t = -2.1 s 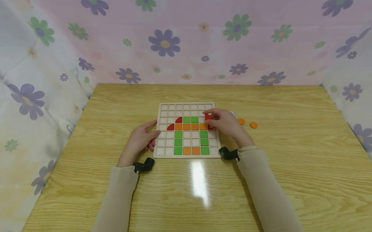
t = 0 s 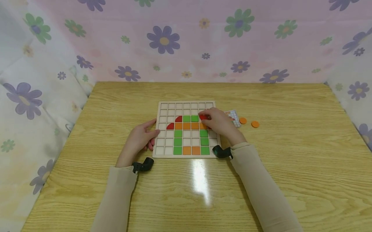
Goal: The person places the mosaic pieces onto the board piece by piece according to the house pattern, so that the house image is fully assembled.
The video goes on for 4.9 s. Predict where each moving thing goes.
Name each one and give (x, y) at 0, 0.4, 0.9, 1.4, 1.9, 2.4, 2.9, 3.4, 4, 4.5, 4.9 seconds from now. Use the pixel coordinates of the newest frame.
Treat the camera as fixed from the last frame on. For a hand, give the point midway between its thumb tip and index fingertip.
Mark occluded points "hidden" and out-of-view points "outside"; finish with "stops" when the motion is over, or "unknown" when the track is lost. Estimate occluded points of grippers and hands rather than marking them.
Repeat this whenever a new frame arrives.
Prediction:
right hand: (203, 118) (205, 118) (204, 119) (204, 118) (212, 114) (218, 122) (230, 127) (245, 138) (253, 146) (254, 154) (256, 154)

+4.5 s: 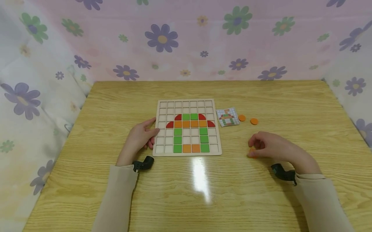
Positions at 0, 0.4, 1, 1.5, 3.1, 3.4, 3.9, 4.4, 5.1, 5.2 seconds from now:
orange square tile: (252, 151) (252, 151) (249, 147) (249, 147) (220, 122) (212, 117) (203, 112) (198, 109) (195, 110) (194, 110)
right hand: (253, 151) (255, 151) (251, 148) (250, 148) (222, 125) (214, 118) (207, 111) (202, 106) (199, 108) (199, 108)

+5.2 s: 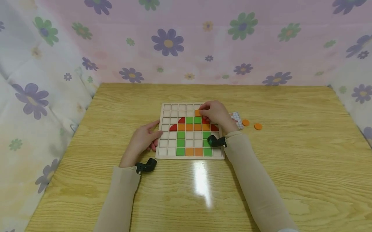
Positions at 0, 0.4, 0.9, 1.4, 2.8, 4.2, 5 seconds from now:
orange round tile: (258, 126) (258, 126) (258, 126) (258, 126) (258, 126) (257, 124) (253, 120)
right hand: (203, 111) (202, 112) (201, 109) (207, 107) (252, 116) (260, 124) (256, 121)

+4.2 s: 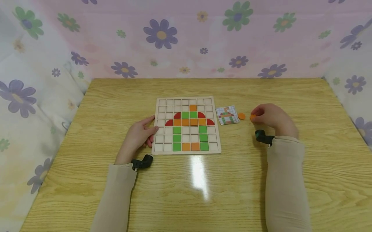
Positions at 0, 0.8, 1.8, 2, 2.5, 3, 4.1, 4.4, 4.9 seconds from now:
orange round tile: (253, 118) (249, 114) (246, 108) (244, 108) (238, 105) (230, 104) (206, 106) (202, 106) (199, 104)
right hand: (255, 118) (252, 115) (248, 107) (246, 106) (239, 104) (231, 104) (208, 107) (203, 106) (201, 104)

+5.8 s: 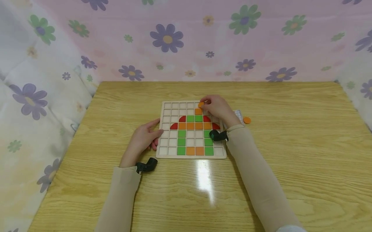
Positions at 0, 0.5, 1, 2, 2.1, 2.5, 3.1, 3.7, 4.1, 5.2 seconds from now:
orange round tile: (247, 121) (247, 121) (247, 121) (247, 121) (247, 121) (247, 121) (247, 121) (247, 121) (247, 119) (242, 114)
right hand: (203, 104) (202, 104) (202, 104) (212, 102) (215, 103) (228, 103) (241, 108) (248, 115) (250, 119) (248, 114)

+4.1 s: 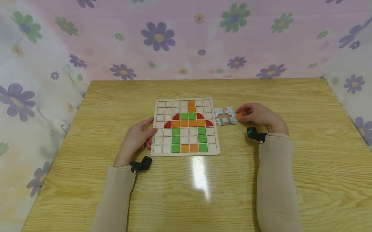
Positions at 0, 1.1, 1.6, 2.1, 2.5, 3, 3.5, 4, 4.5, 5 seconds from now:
orange round tile: (239, 116) (235, 111) (235, 108) (226, 112) (220, 111) (210, 107) (201, 108) (200, 104) stops
right hand: (242, 116) (240, 111) (239, 108) (231, 113) (224, 111) (213, 106) (205, 108) (204, 104) (205, 101) (204, 101)

